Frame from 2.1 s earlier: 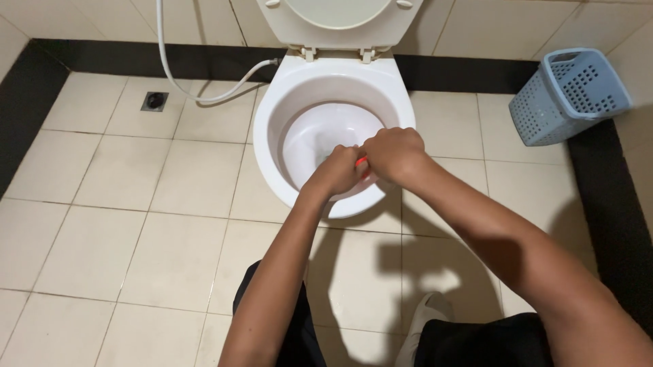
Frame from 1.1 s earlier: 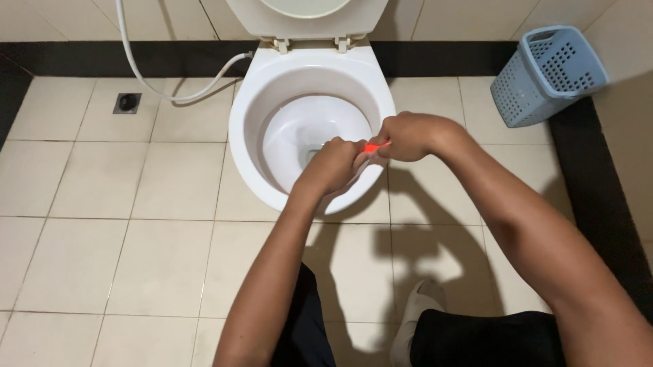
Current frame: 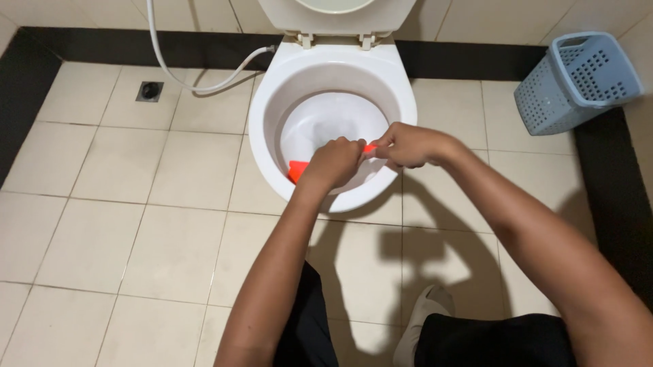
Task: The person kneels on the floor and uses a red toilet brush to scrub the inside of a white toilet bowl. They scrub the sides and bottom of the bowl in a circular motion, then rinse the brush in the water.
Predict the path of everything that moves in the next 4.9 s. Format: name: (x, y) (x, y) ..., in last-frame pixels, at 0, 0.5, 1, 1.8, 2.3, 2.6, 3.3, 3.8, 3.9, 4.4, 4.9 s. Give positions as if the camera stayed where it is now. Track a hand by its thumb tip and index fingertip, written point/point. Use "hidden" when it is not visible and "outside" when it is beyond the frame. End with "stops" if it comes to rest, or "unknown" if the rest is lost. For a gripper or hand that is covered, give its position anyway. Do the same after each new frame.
red toilet brush: (347, 157) (349, 161) (335, 154) (345, 159) (364, 163) (350, 164) (344, 158) (355, 158) (350, 154) (358, 158) (360, 163)
left hand: (366, 155)/(357, 155) (366, 161)/(357, 161) (349, 155)/(343, 157) (359, 157)/(355, 158) (384, 158)/(381, 161) (364, 160)/(359, 162) (360, 155)/(352, 159) (371, 155)/(361, 158) (364, 154)/(356, 157) (372, 155)/(363, 160) (380, 159)/(371, 163)
right hand: (371, 155)/(382, 168) (377, 160)/(396, 175) (357, 154)/(368, 172) (371, 154)/(374, 170) (391, 165)/(402, 164) (378, 167)/(383, 171) (368, 163)/(376, 167) (380, 155)/(384, 159) (372, 157)/(378, 161) (386, 153)/(407, 160) (384, 161)/(399, 169)

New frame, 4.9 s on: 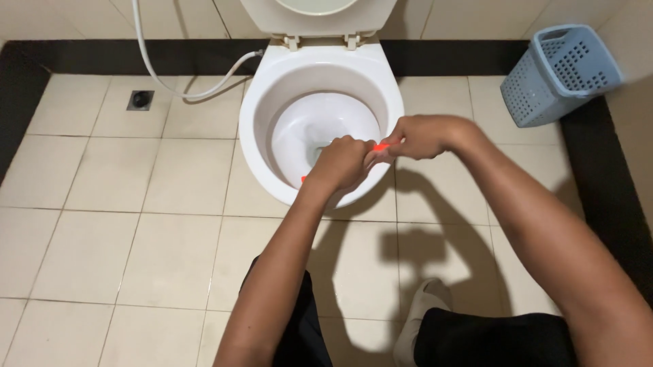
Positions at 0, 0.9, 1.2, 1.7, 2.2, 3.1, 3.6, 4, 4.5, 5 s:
red toilet brush: (359, 158) (349, 156) (336, 153) (336, 149) (338, 155) (334, 153) (328, 153) (329, 162) (321, 151) (317, 152)
left hand: (379, 153)/(370, 158) (365, 153)/(360, 156) (351, 153)/(349, 152) (350, 150)/(347, 149) (357, 157)/(354, 158) (348, 157)/(347, 157) (344, 156)/(343, 155) (342, 165)/(345, 163) (334, 156)/(342, 149) (334, 149)/(334, 160)
right hand: (383, 155)/(398, 163) (373, 152)/(393, 168) (365, 159)/(370, 171) (359, 152)/(374, 165) (366, 157)/(374, 171) (365, 169)/(363, 167) (357, 163)/(356, 162) (357, 172)/(361, 177) (349, 172)/(350, 171) (345, 173)/(346, 172)

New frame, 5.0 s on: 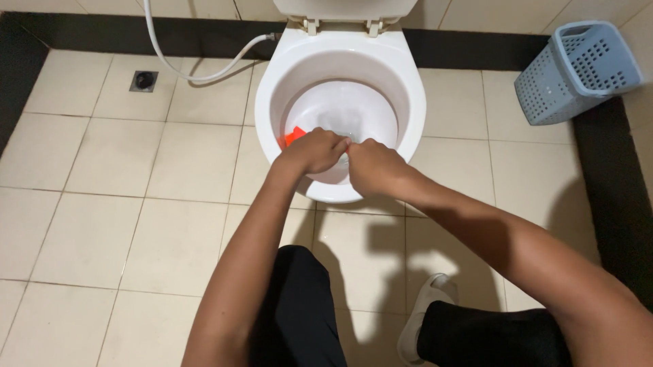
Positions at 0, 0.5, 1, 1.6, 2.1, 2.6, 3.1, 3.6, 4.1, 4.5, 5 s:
red toilet brush: (331, 146) (332, 150) (331, 136) (348, 164) (338, 150) (342, 164) (341, 165) (344, 165) (342, 156) (347, 155) (353, 165)
left hand: (349, 143)/(346, 155) (349, 146)/(340, 162) (351, 131)/(342, 145) (364, 156)/(350, 172) (358, 142)/(345, 157) (361, 155)/(348, 169) (359, 157)/(346, 171) (363, 156)/(351, 171) (362, 149)/(362, 157) (368, 146)/(365, 149) (375, 149)/(370, 167)
right hand: (360, 169)/(360, 167) (357, 172)/(358, 175) (362, 157)/(355, 153) (379, 180)/(389, 185) (366, 161)/(371, 170) (374, 178)/(382, 185) (372, 180)/(376, 186) (375, 180)/(384, 184) (373, 168)/(375, 168) (380, 163)/(380, 164) (390, 171)/(393, 173)

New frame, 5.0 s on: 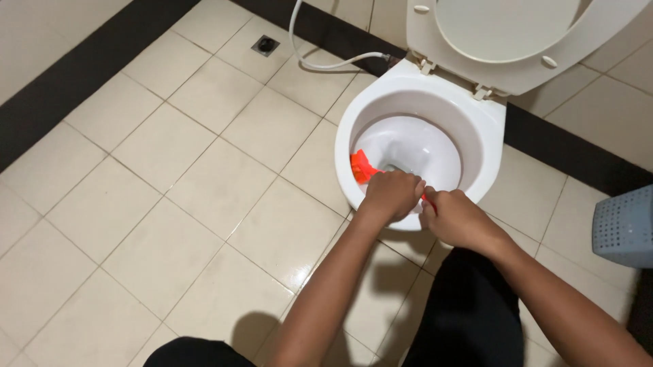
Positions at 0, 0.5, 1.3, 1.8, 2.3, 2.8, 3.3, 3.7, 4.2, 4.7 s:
red toilet brush: (396, 187) (399, 190) (408, 188) (413, 198) (408, 192) (404, 181) (398, 169) (395, 162) (392, 158) (388, 162)
left hand: (422, 183)/(409, 196) (429, 186)/(413, 199) (438, 183)/(422, 196) (444, 197)/(425, 206) (436, 193)/(419, 201) (430, 182)/(415, 188) (425, 169)/(412, 179) (421, 160)/(408, 173) (420, 160)/(406, 172) (414, 168)/(400, 175)
right hand: (425, 205)/(426, 210) (432, 212)/(432, 205) (443, 209)/(442, 204) (452, 227)/(442, 211) (439, 223)/(431, 204) (431, 210)/(431, 196) (422, 192)/(422, 180) (419, 182)/(422, 181) (418, 180)/(419, 182) (401, 187)/(405, 186)

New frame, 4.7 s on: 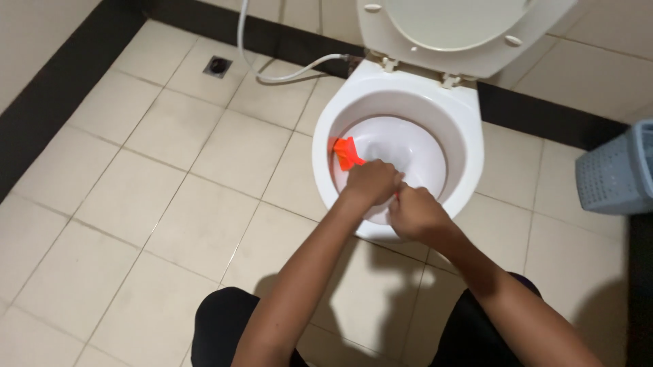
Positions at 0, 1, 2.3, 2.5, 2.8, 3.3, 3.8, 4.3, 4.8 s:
red toilet brush: (374, 175) (362, 172) (371, 165) (386, 154) (398, 153) (400, 147) (427, 132) (415, 137) (430, 133)
left hand: (402, 176)/(388, 184) (382, 171)/(368, 181) (380, 180)/(383, 165) (395, 165)/(394, 148) (398, 157)/(397, 156) (401, 152)/(404, 154) (426, 138)/(428, 137) (412, 143)/(414, 143) (428, 140)/(430, 139)
right hand: (394, 201)/(397, 197) (368, 197)/(382, 171) (388, 187)/(395, 180) (410, 170)/(414, 163) (425, 161)/(413, 148) (438, 141)/(445, 137) (464, 128)/(473, 126) (447, 135)/(459, 128) (458, 138)/(473, 131)

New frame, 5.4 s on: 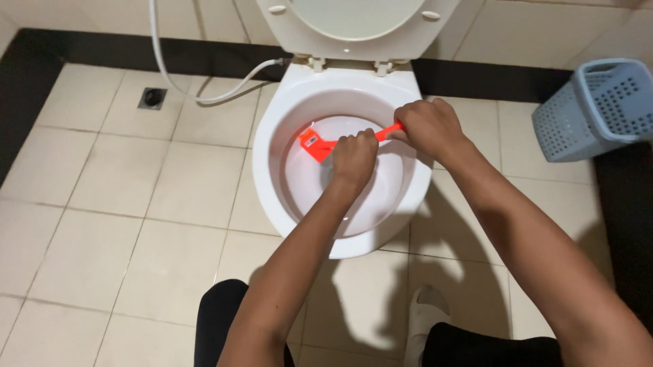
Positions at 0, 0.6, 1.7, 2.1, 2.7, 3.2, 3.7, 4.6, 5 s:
red toilet brush: (362, 140) (366, 132) (367, 137) (367, 140) (352, 138) (367, 137) (362, 129) (379, 130) (370, 135)
left hand: (363, 151)/(366, 148) (363, 138)/(366, 137) (363, 141)/(367, 140) (361, 146)/(364, 144) (347, 145)/(351, 143) (363, 143)/(367, 142) (359, 134)/(362, 132) (376, 134)/(377, 135) (365, 142)/(367, 141)
right hand: (393, 139)/(402, 129) (393, 131)/(406, 122) (393, 142)/(409, 130) (389, 146)/(406, 133) (377, 139)/(392, 127) (392, 145)/(408, 131) (387, 133)/(403, 120) (401, 138)/(419, 125) (395, 141)/(411, 129)

